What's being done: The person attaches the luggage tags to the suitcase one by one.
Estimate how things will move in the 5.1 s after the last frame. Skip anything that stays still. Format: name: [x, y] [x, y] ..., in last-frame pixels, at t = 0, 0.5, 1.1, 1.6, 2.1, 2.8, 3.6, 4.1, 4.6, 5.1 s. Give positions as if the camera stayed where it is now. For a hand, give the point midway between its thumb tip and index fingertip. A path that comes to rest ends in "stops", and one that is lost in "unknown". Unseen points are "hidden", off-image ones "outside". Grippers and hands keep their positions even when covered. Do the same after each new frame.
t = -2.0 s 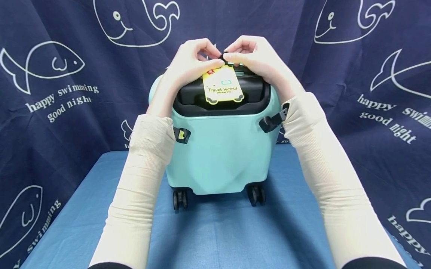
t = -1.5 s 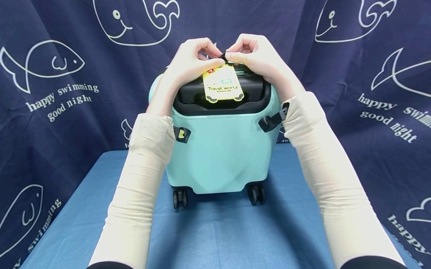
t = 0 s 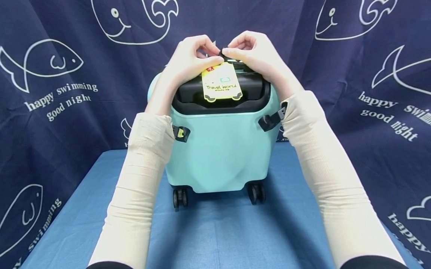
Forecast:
left hand: [223, 55] [222, 56] [223, 58] [223, 55] [205, 62] [212, 85] [212, 83] [212, 88] stops
right hand: [230, 51] [229, 50] [230, 51] [230, 49] [230, 48] [229, 49] [223, 49] [223, 50] [221, 54] [225, 37]

